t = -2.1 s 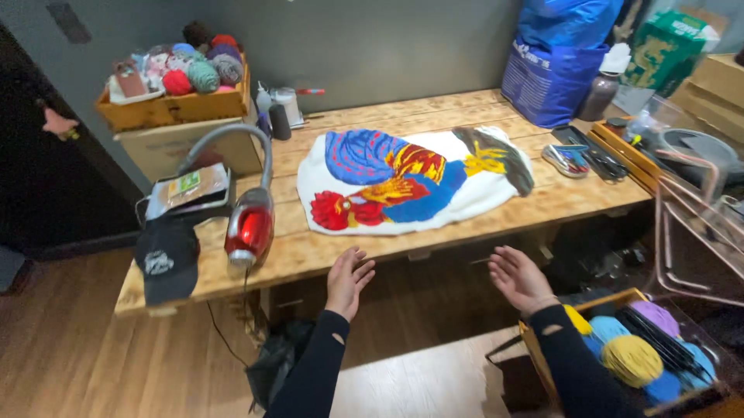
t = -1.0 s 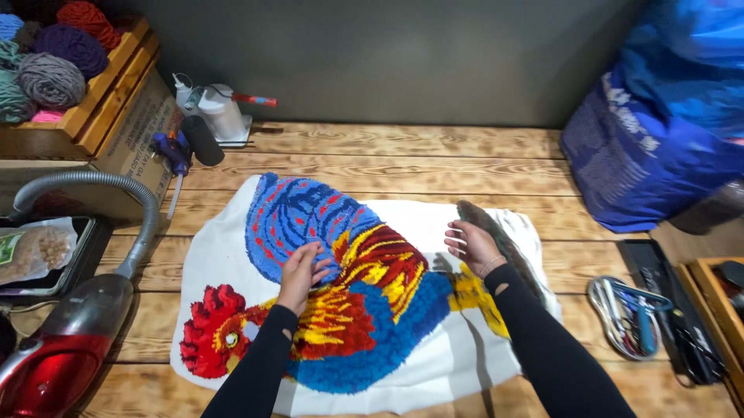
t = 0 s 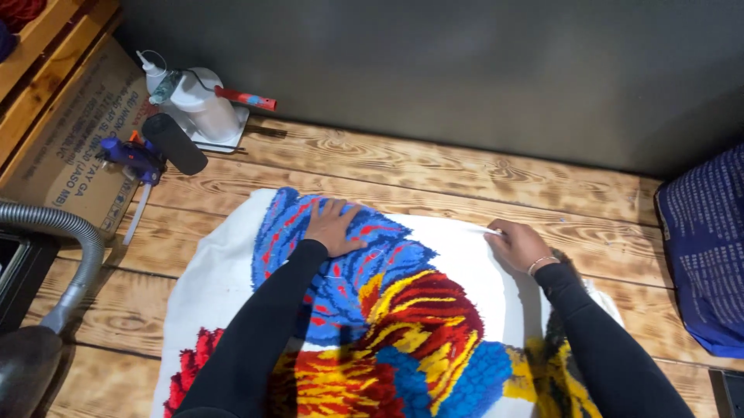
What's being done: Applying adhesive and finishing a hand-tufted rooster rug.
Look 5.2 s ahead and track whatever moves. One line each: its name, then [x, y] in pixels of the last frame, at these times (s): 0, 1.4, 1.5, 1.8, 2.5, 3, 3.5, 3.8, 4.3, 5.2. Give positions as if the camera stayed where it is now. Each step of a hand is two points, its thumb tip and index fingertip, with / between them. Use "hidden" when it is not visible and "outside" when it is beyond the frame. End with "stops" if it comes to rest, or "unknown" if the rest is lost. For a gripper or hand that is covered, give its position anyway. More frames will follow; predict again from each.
tufted rooster rug on white cloth: [389, 337] [400, 347] [400, 347] [400, 346] [400, 345] [398, 344] [391, 339] [395, 338] [401, 330] [377, 311]
left hand: [366, 247]/[357, 206] [349, 196]/[340, 202] [350, 204]/[339, 204] [357, 225]/[344, 230] [343, 181]/[338, 190] [332, 179]/[329, 172] [369, 238]/[371, 210] [370, 244]/[375, 217] [288, 191]/[282, 194] [272, 192]/[278, 187]
right hand: [487, 238]/[490, 233] [389, 246]/[398, 250] [387, 237]/[392, 244] [376, 237]/[374, 241] [394, 202]/[391, 205] [389, 212]/[398, 209] [402, 197]/[410, 201] [403, 189]/[415, 192] [370, 181]/[376, 173] [343, 174]/[347, 168]

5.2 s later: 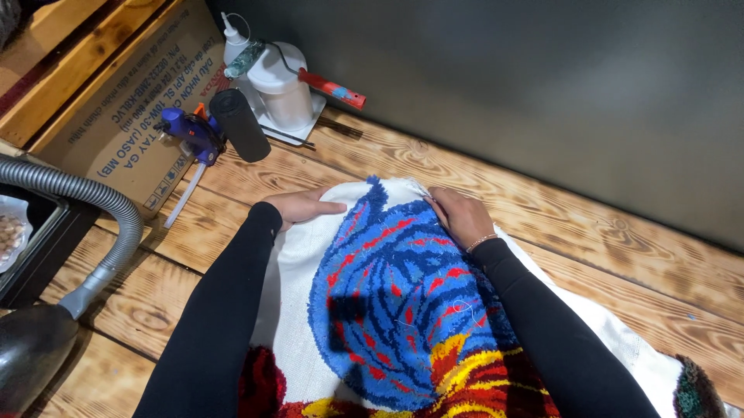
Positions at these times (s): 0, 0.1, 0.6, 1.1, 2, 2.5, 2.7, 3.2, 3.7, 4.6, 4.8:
tufted rooster rug on white cloth: [439, 366] [439, 364] [435, 358] [438, 359] [439, 366] [443, 394] [443, 390] [441, 389] [446, 401] outside outside
left hand: [345, 204]/[347, 196] [340, 192]/[345, 193] [345, 164]/[335, 154] [337, 174]/[322, 168] [375, 245]/[372, 211] [415, 294]/[406, 253] [481, 362]/[473, 304] [492, 391]/[486, 327] [494, 393]/[484, 330] outside outside
right hand: [428, 202]/[431, 194] [429, 202]/[432, 195] [428, 203]/[430, 195] [430, 203]/[434, 196] [372, 272]/[384, 230] [494, 291]/[496, 273] [531, 265]/[539, 260] [547, 251]/[551, 249] [569, 304]/[580, 280] outside outside

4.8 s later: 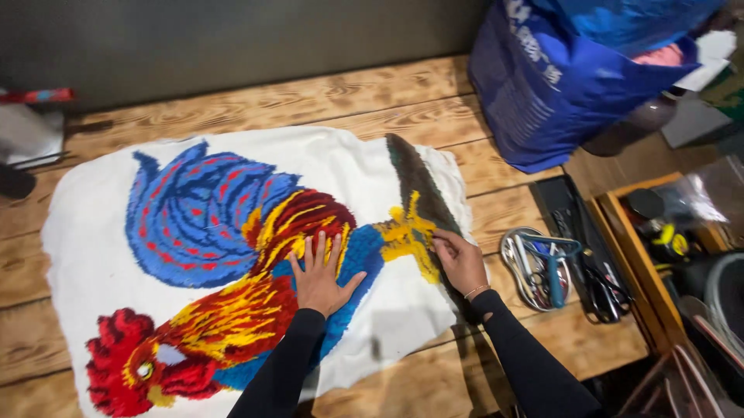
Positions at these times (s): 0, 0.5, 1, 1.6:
blue-handled lint scraper: [553, 265] [558, 254] [382, 227] [246, 241]
left hand: [360, 274]/[334, 235] [361, 282]/[338, 245] [304, 302]/[265, 272] [224, 319]/[187, 291]
right hand: [439, 244]/[436, 232] [551, 263]/[568, 254] [390, 246]/[393, 226] [266, 245]/[265, 235]

